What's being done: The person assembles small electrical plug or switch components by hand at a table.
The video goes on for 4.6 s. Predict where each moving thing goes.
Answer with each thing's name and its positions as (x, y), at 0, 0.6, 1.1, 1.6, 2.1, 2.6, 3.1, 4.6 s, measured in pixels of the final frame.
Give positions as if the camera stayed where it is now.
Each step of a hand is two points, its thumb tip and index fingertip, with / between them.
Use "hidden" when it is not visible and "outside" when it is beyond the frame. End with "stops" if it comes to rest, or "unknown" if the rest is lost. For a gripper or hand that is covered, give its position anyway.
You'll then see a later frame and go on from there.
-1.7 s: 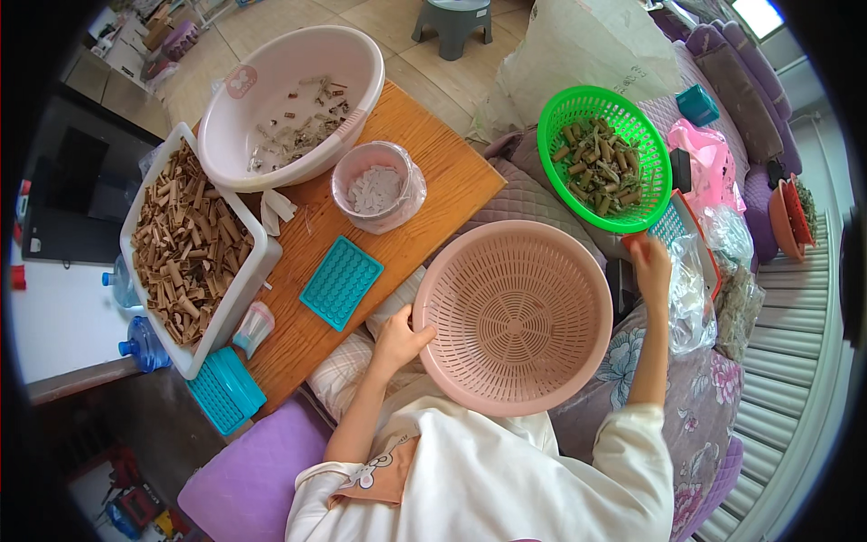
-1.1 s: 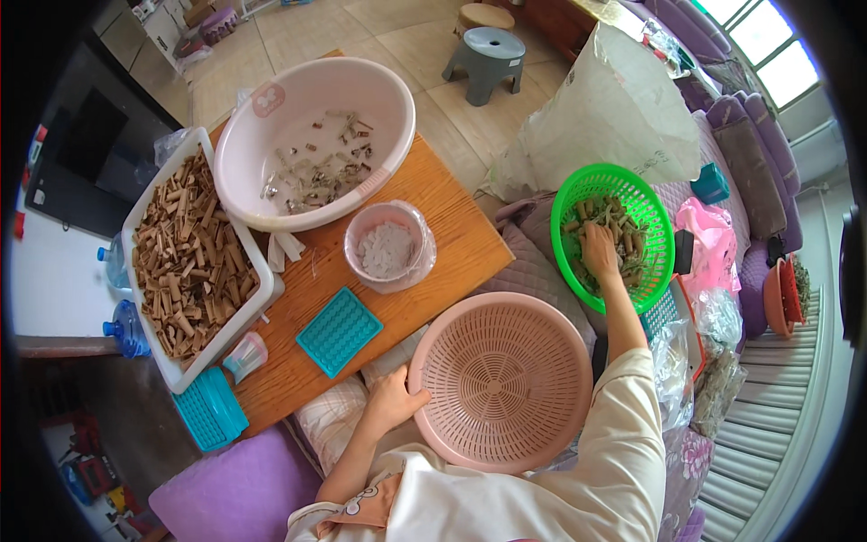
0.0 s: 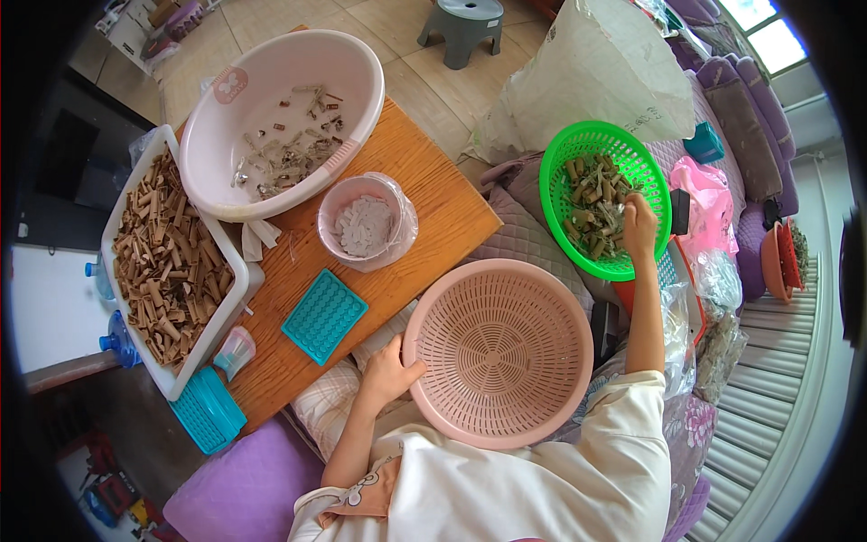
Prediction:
right hand: (632, 204)/(631, 200) (575, 168)/(570, 162) (584, 167)/(580, 159) (583, 183)/(580, 169) (583, 240)/(591, 227) (632, 181)/(627, 175) (643, 177)/(639, 170) (680, 209)/(671, 205)

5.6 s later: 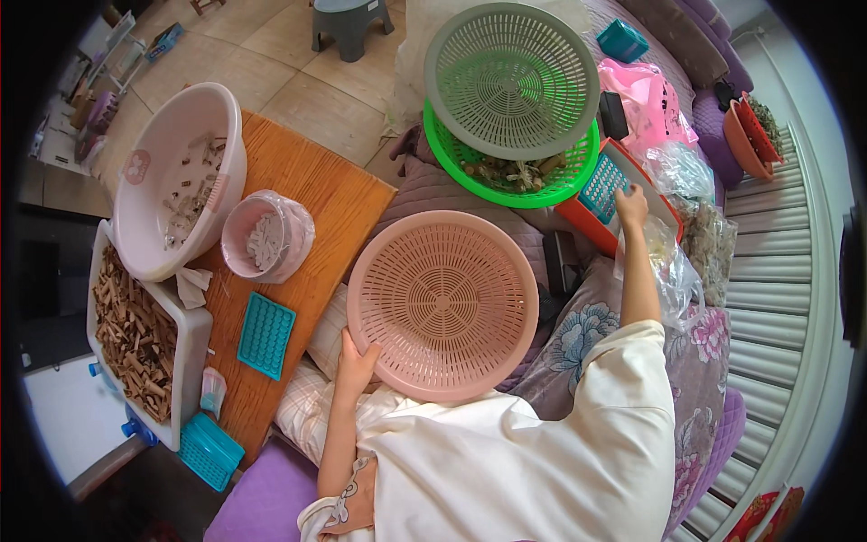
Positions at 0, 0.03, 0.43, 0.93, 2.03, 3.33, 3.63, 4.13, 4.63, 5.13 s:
teal button-cell tray: (266, 335) (266, 335) (266, 335) (266, 335) (266, 335) (266, 335) (277, 346) (258, 447) (276, 379) (268, 343)
teal button-cell tray: (603, 187) (603, 187) (599, 188) (604, 189) (608, 192) (408, 276) (293, 345) (255, 333) (261, 337) (280, 345)
right hand: (619, 192)/(633, 190) (613, 183)/(633, 182) (588, 172)/(632, 175) (585, 170)/(625, 169) (599, 175)/(629, 171) (394, 335)/(349, 224) (292, 398)/(237, 334) (272, 354)/(217, 348) (284, 360)/(235, 355) (299, 329)/(285, 313)

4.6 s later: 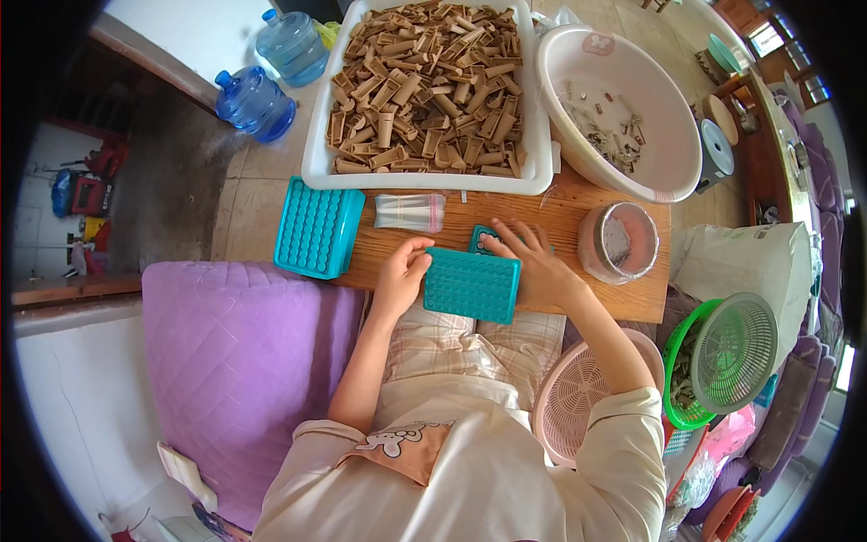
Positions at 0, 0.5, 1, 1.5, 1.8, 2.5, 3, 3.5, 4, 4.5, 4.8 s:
teal button-cell tray: (471, 285) (508, 263) (512, 263) (496, 300) (488, 311) (511, 265) (502, 261) stops
teal button-cell tray: (501, 248) (501, 268) (500, 285) (499, 301) (491, 313) (515, 258) (507, 261) (382, 249) (319, 229) (323, 219) (315, 219)
left hand: (429, 256)/(433, 243) (479, 231)/(474, 219) (485, 245)/(477, 224) (465, 303)/(446, 281) (456, 320)/(431, 306) (455, 269)/(463, 259) (485, 295)/(506, 243) (399, 316)/(390, 244) (343, 262)/(304, 227) (344, 233)/(305, 200) (347, 231)/(308, 204)
right hand: (506, 292)/(493, 236) (546, 297)/(551, 275) (538, 287)/(552, 264) (519, 328)/(536, 312) (511, 330)/(514, 318) (543, 272)/(549, 255) (558, 294)/(555, 273) (579, 307)/(576, 299) (570, 305)/(567, 299) (569, 306)/(565, 301) (562, 305)/(557, 299)

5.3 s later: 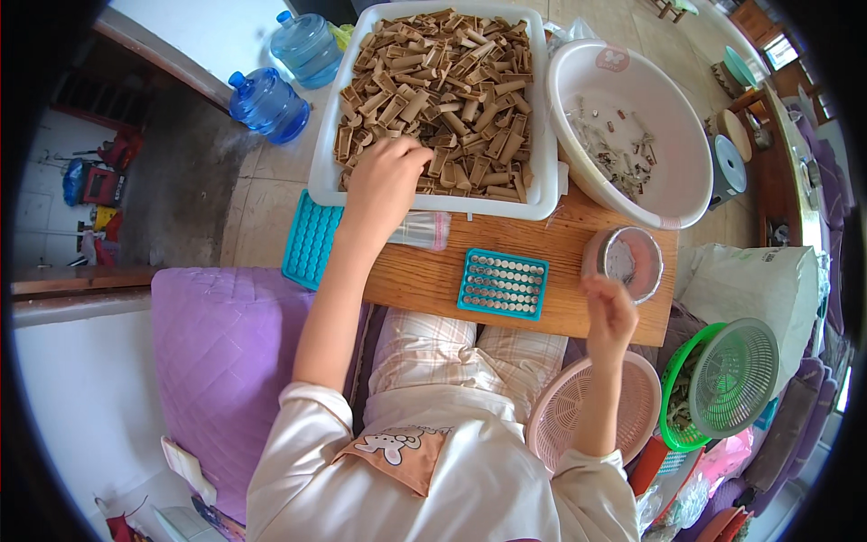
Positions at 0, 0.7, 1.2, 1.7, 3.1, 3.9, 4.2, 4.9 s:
brown plastic housing: hidden (445, 106) (464, 169) (492, 284) (490, 264) (487, 250) (471, 243) (466, 228)
small metal LED contact component: hidden hidden (641, 102) (511, 288) (522, 286) (490, 261) (475, 242) (469, 226)
left hand: (415, 165)/(418, 158) (419, 131)/(422, 122) (479, 198)/(496, 206) (497, 302)/(511, 277) (484, 276)/(515, 255) (490, 268)/(507, 233) (471, 233)/(493, 211) (470, 225)/(488, 198)
right hand: (596, 291)/(592, 285) (596, 118)/(608, 118) (640, 106)/(633, 99) (512, 292)/(511, 282) (520, 301)/(539, 286) (485, 300)/(490, 283) (476, 286)/(504, 275) (483, 277)/(509, 262)

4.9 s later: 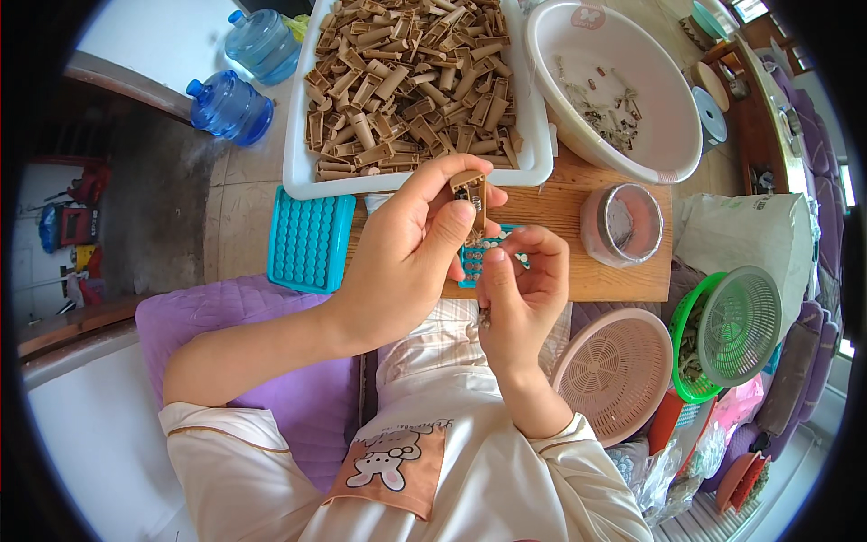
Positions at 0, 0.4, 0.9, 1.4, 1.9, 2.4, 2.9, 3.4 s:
brown plastic housing: (469, 205) (467, 207) (466, 201) (489, 230) (496, 256) (489, 267) (501, 288) (493, 271)
small metal LED contact component: (471, 202) (471, 202) (470, 196) (486, 235) (492, 258) (488, 256) (495, 289) (489, 271)
left hand: (475, 202)/(487, 168) (462, 191)/(484, 164) (462, 187)/(481, 159) (487, 237)/(505, 212) (495, 267)/(506, 243) (507, 268)/(514, 248) (500, 312)/(513, 272) (495, 291)/(505, 274)
right hand: (489, 255)/(515, 235) (481, 250)/(493, 226) (469, 241)/(475, 218) (478, 264)/(498, 207) (500, 268)/(501, 232) (547, 248)/(540, 233) (513, 301)/(534, 294) (561, 248)/(562, 236)

